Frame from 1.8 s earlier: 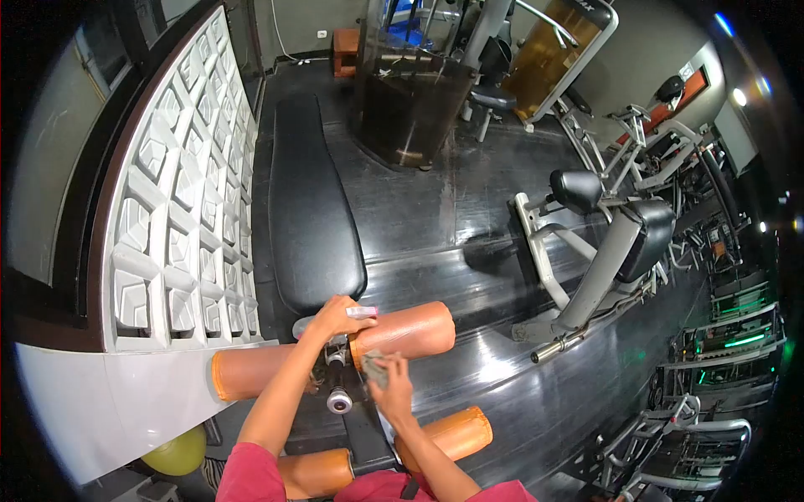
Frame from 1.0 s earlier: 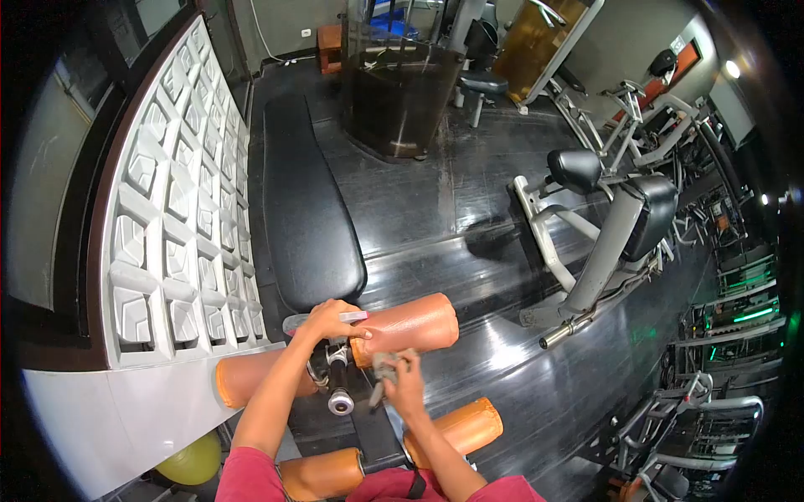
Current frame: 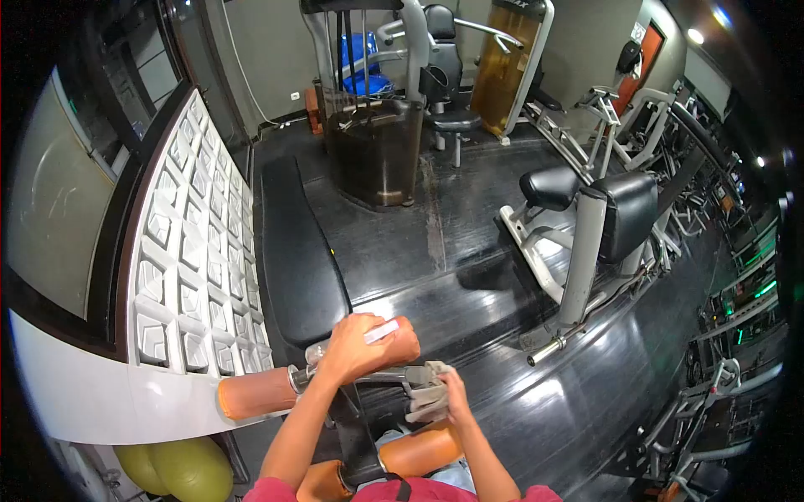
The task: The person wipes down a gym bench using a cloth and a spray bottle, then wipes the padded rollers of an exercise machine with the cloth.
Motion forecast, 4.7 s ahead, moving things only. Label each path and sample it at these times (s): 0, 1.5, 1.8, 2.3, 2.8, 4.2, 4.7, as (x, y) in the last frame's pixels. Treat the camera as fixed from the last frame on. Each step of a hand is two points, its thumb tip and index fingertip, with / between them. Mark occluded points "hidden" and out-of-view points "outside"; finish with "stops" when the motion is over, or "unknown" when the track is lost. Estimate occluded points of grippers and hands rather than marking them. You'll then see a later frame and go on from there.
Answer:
clear spray bottle with pink label: (342, 348) (395, 374) stops
grey cleaning cloth: (426, 392) (449, 348) (411, 329) (418, 350) (413, 324) (414, 342) (414, 325)
left hand: (395, 333)/(385, 324) (384, 328)/(389, 337) (380, 328)/(385, 335) stops
right hand: (439, 373)/(433, 363) (446, 336)/(441, 329) (403, 324)/(402, 317) (414, 350)/(417, 342) (408, 325)/(406, 316) (412, 348)/(412, 335) (414, 330)/(413, 319)

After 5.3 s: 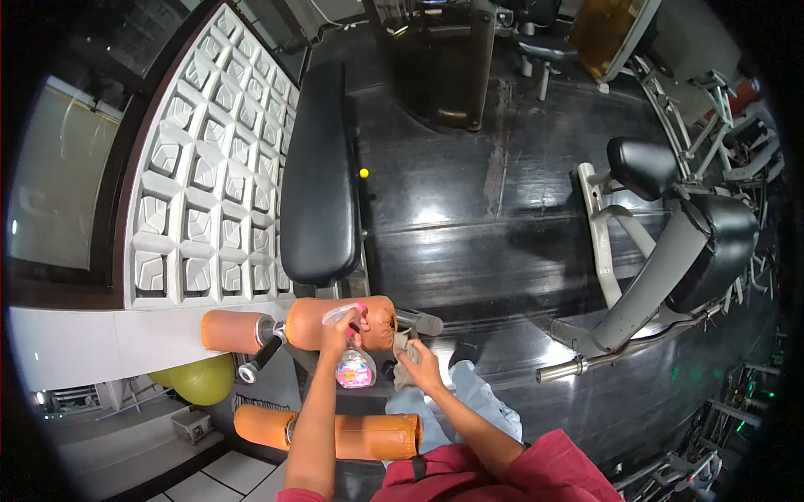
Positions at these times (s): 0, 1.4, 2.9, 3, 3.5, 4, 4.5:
clear spray bottle with pink label: (354, 359) (307, 456) (279, 437) (278, 429) (291, 416) stops
grey cleaning cloth: (404, 356) (400, 447) (381, 477) (378, 478) (396, 466) (358, 443) (409, 447)
left hand: (356, 305)/(363, 312) (340, 450)/(336, 442) (319, 450)/(316, 437) (319, 448)/(317, 434) (326, 434)/(325, 421) stops
right hand: (399, 347)/(406, 340) (391, 449)/(399, 433) (387, 473)/(398, 461) (382, 474)/(392, 464) (391, 464)/(408, 455) (351, 442)/(358, 432) (395, 446)/(404, 436)

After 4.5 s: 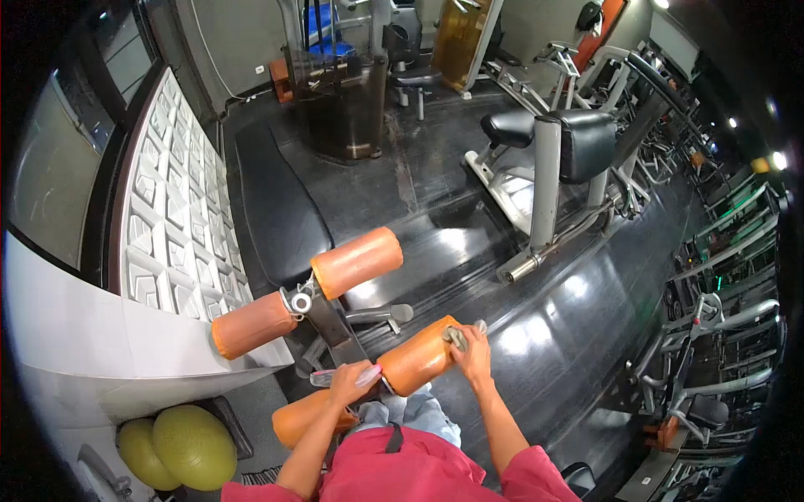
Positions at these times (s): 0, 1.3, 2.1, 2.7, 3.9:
grey cleaning cloth: (459, 336) (464, 341) (458, 343) (467, 339) (429, 350)
right hand: (447, 347)/(449, 328) (458, 348)/(464, 332) (451, 349)/(455, 333) (459, 345)/(463, 329) (423, 357)/(426, 340)

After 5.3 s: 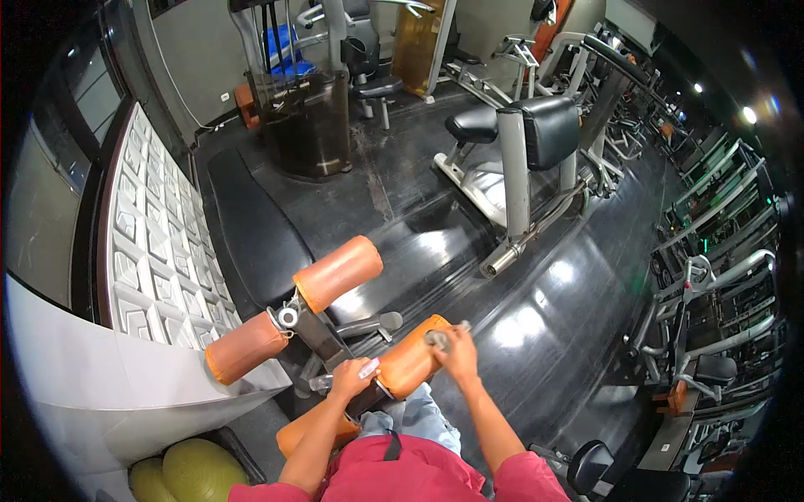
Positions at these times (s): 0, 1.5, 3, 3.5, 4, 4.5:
grey cleaning cloth: (440, 338) (447, 340) (447, 347) (386, 391) (442, 335) (407, 367)
right hand: (433, 346)/(438, 329) (440, 346)/(444, 331) (439, 354)/(443, 337) (386, 398)/(381, 380) (438, 336)/(444, 323) (402, 374)/(405, 355)

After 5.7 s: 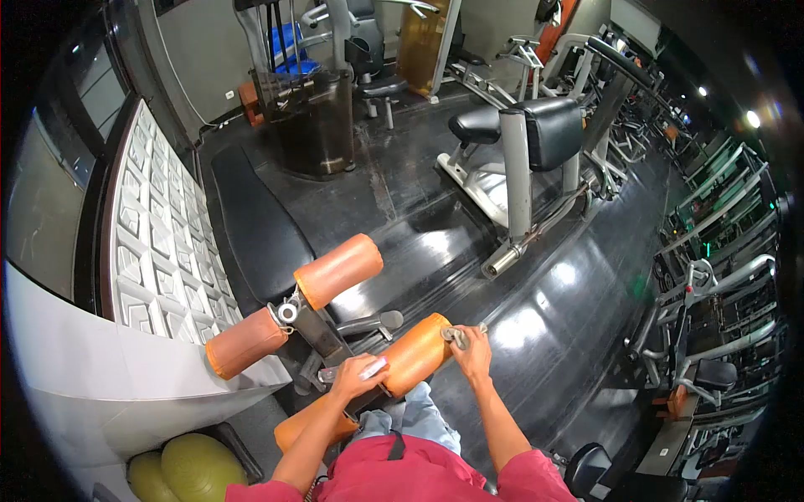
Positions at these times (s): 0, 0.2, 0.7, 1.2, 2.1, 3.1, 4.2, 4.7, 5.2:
grey cleaning cloth: (457, 336) (431, 356) (451, 337) (405, 368) (452, 336) (392, 379) (447, 345) (400, 376) (412, 374)
left hand: (388, 373)/(381, 361) (392, 374)/(382, 359) (384, 363)/(378, 353) (376, 356)/(375, 352) (387, 373)/(379, 359) (376, 361)/(371, 358) (380, 361)/(372, 349) (377, 354)/(372, 352) (394, 362)/(383, 359)
right hand: (451, 343)/(454, 327) (425, 363)/(429, 346) (443, 345)/(444, 329) (405, 376)/(401, 357) (447, 342)/(450, 326) (389, 384)/(387, 365) (443, 352)/(445, 335) (395, 389)/(393, 367) (406, 380)/(411, 362)

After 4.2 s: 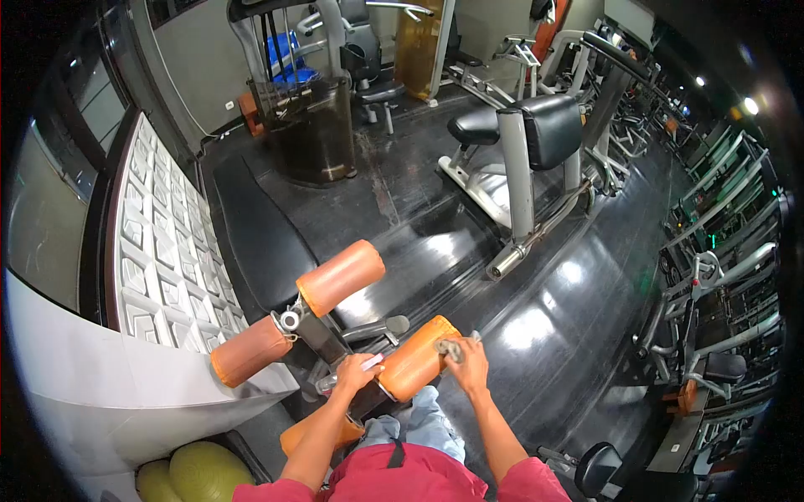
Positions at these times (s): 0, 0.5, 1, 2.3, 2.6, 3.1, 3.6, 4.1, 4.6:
clear spray bottle with pink label: (335, 379) (338, 373) (348, 374) (405, 344) (403, 344) (397, 346) stops
grey cleaning cloth: (451, 349) (404, 381) (416, 379) (477, 350) (459, 339) (439, 334) (449, 350) (447, 333) (438, 339)
left hand: (384, 366)/(376, 355) (381, 359)/(377, 358) (397, 367)/(386, 365) (440, 336)/(433, 331) (431, 342)/(424, 334) (424, 349)/(419, 342) stops
right hand: (447, 356)/(449, 339) (400, 394)/(397, 372) (410, 385)/(415, 367) (476, 350)/(476, 340) (457, 337)/(453, 328) (434, 334)/(429, 326) (450, 351)/(445, 349) (443, 338)/(435, 334) (437, 339)/(435, 335)

